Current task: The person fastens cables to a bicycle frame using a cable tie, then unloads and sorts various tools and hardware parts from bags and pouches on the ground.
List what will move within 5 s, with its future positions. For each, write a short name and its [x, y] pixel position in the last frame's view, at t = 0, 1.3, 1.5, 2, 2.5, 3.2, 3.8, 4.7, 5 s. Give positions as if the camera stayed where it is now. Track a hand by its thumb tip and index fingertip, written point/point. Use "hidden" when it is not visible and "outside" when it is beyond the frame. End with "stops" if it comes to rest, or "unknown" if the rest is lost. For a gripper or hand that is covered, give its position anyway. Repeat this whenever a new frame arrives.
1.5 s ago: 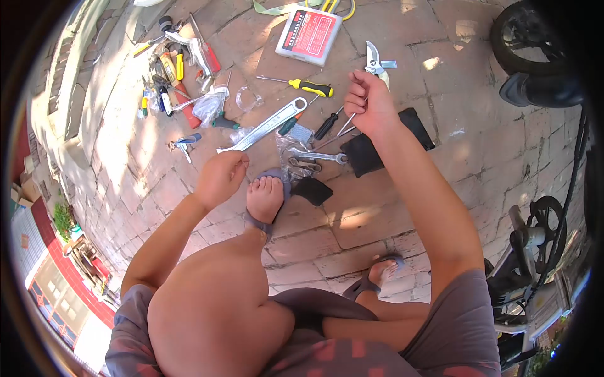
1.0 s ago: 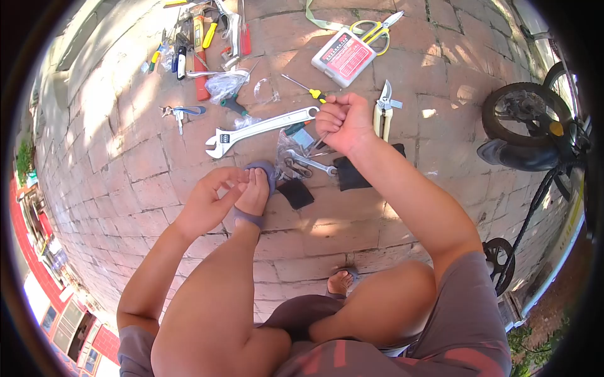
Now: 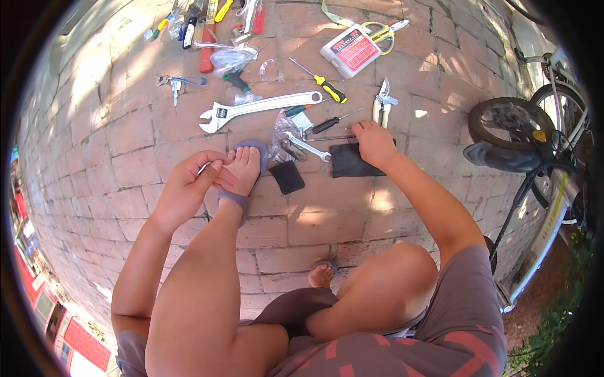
thin metal socket wrench: [330, 139] [303, 135] [252, 158] [202, 141] [202, 164] [206, 164] [203, 169] [209, 170] [209, 173]
black-handled screwdriver: [327, 123] [327, 123] [327, 123] [325, 120] [325, 138] [330, 138] stops
clear bag with black cable: [287, 137] [287, 137] [287, 137] [287, 137] [287, 137] [287, 137] [358, 99] [304, 128] [304, 128]
small grey staple block: [302, 123] [302, 123] [302, 123] [302, 123] [302, 123] [300, 121] [390, 102] [397, 103] [411, 98]
left hand: [218, 164]/[227, 162] [219, 146]/[231, 154] [234, 140]/[245, 150] [208, 133]/[215, 150] [209, 143]/[219, 152] [214, 148]/[223, 153] [212, 150]/[219, 157] [217, 151]/[223, 158] [217, 152]/[223, 160]
right hand: [359, 143]/[357, 136] [313, 133]/[314, 127] [257, 129]/[263, 134] [333, 114]/[331, 111] [328, 140]/[326, 133] [303, 127]/[315, 115] [391, 104]/[386, 103] [392, 107]/[399, 103] [370, 115]/[390, 108]

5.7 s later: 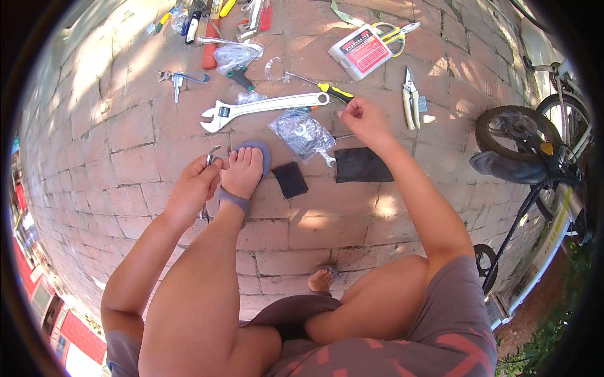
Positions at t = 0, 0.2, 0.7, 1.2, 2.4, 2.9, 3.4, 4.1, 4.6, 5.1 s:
thin metal socket wrench: [209, 174] [208, 177] [210, 175] [198, 173] hidden [185, 193] hidden hidden hidden hidden
black-handled screwdriver: [342, 137] [342, 137] [342, 137] [342, 137] [342, 137] hidden hidden [262, 172] [208, 164] [234, 166]
yellow and black screwdriver: [329, 90] [329, 90] [329, 90] [329, 90] [208, 151] [178, 163] [189, 161] [227, 154] [216, 156] [222, 173]
green and orange screwdriver: [301, 111] [301, 111] [299, 110] [367, 145] [204, 157] [168, 159] [181, 172] [211, 168] [200, 161] [209, 171]
green and black pistol-shaped tool: [241, 78] [241, 78] [241, 78] [241, 78] [241, 78] [236, 72] [200, 185] [225, 190] [218, 187] [235, 185]
small silver spanner: [325, 156] [325, 156] [325, 156] [325, 156] [325, 156] [325, 156] [325, 156] [325, 156] [325, 156] [328, 113]
clear bag with black cable: [302, 133] [298, 137] [286, 145] stops
left hand: [220, 160]/[225, 169] [219, 158]/[225, 166] [221, 159]/[228, 167] [209, 157]/[216, 165] [205, 118]/[209, 131] [172, 118]/[173, 139] [202, 131]/[193, 144] [237, 125]/[240, 146] [217, 138]/[223, 145] [234, 134]/[237, 142]
right hand: [335, 121]/[342, 118] [311, 145]/[318, 137] [297, 123]/[299, 122] [376, 151]/[380, 142] [207, 173]/[213, 146] [230, 85]/[238, 71] [294, 140]/[293, 134] [284, 145]/[274, 140] [334, 139]/[334, 137] [329, 125]/[338, 127]

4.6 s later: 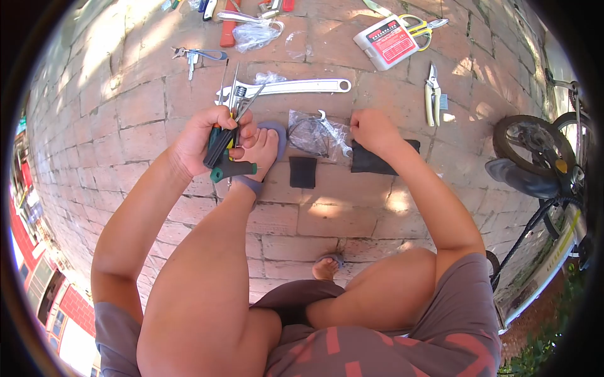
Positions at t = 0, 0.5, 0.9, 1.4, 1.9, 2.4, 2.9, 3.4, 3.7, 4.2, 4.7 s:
black-handled screwdriver: [221, 144] [244, 147] hidden hidden hidden hidden hidden hidden hidden hidden hidden
yellow and black screwdriver: [231, 137] [233, 154] [208, 144] [196, 149] [188, 139] [171, 143] [180, 143] [201, 206] [159, 308] [193, 189] [224, 127]
green and orange screwdriver: [213, 141] [223, 152] [203, 146] [193, 154] [186, 146] [173, 149] [178, 149] [191, 201] [145, 289] hidden hidden
green and black pistol-shaped tool: [231, 170] [248, 168] [232, 146] [218, 156] hidden hidden hidden hidden hidden hidden hidden
small silver spanner: [333, 133] [350, 100] [212, 131] [199, 138] hidden hidden hidden hidden hidden hidden hidden
large adjustable wrench: [284, 88] [284, 88] [284, 88] [230, 106] [204, 136] [195, 148] [203, 152] [219, 197] [180, 271] [250, 136] [223, 148]
small clear hardware packet: [270, 78] [270, 78] [270, 78] [270, 78] [270, 78] [279, 67] [363, 96] [401, 132] [404, 129] [396, 148] hidden
left hand: [233, 118]/[239, 126] [251, 114]/[254, 123] [214, 111]/[216, 114] [194, 116]/[198, 124] [189, 105]/[192, 111] [177, 112]/[177, 116] [182, 105]/[182, 110] [200, 147]/[202, 148] [141, 234]/[147, 242] [267, 119]/[259, 112] [242, 137]/[237, 128]
right hand: [353, 127]/[353, 126] [350, 113]/[359, 116] [265, 103]/[262, 89] [255, 130]/[264, 118] [202, 155]/[209, 133] [278, 74]/[284, 63] [362, 95]/[345, 96] [411, 127]/[370, 120] [414, 121]/[374, 112] [399, 142]/[382, 138] [332, 122]/[336, 129]

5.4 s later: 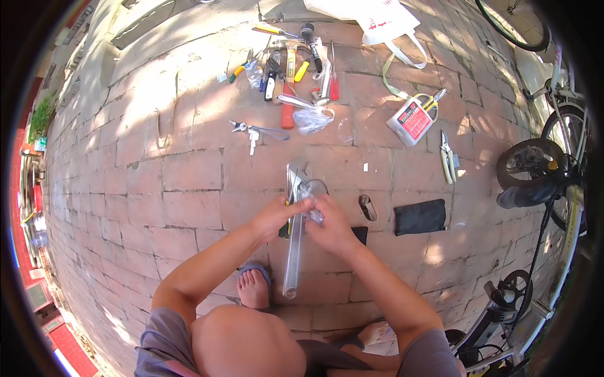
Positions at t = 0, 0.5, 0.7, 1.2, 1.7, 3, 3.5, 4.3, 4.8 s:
large adjustable wrench: [294, 231] [261, 228] [257, 227] [275, 233] [285, 240] [325, 200] stops
clear bag with black cable: [312, 198] [275, 201] [274, 203] [291, 208] [302, 214] [344, 197] stops
clear bag of metal parts: [311, 120] [311, 118] [325, 133] [343, 166] [360, 184] [415, 210] [430, 231] [438, 230] [445, 225]
large black zip pouch: [420, 217] [420, 217] [420, 217] [420, 217] [420, 217] [420, 217] [420, 217] [421, 221] [407, 227]
left hand: [310, 198]/[308, 204] [273, 206]/[273, 207] [271, 211]/[270, 211] [286, 217]/[287, 214] [296, 224]/[297, 220] [310, 195]/[296, 173] [372, 239]/[369, 236] [419, 239]/[418, 232] [438, 212]/[437, 210]
right hand: [308, 214]/[307, 205] [308, 126]/[317, 118] [331, 129]/[324, 127] [360, 166]/[336, 148] [366, 191]/[355, 168] [408, 203]/[409, 200] [424, 235]/[425, 231] [436, 232]/[439, 227] [439, 226]/[445, 221]

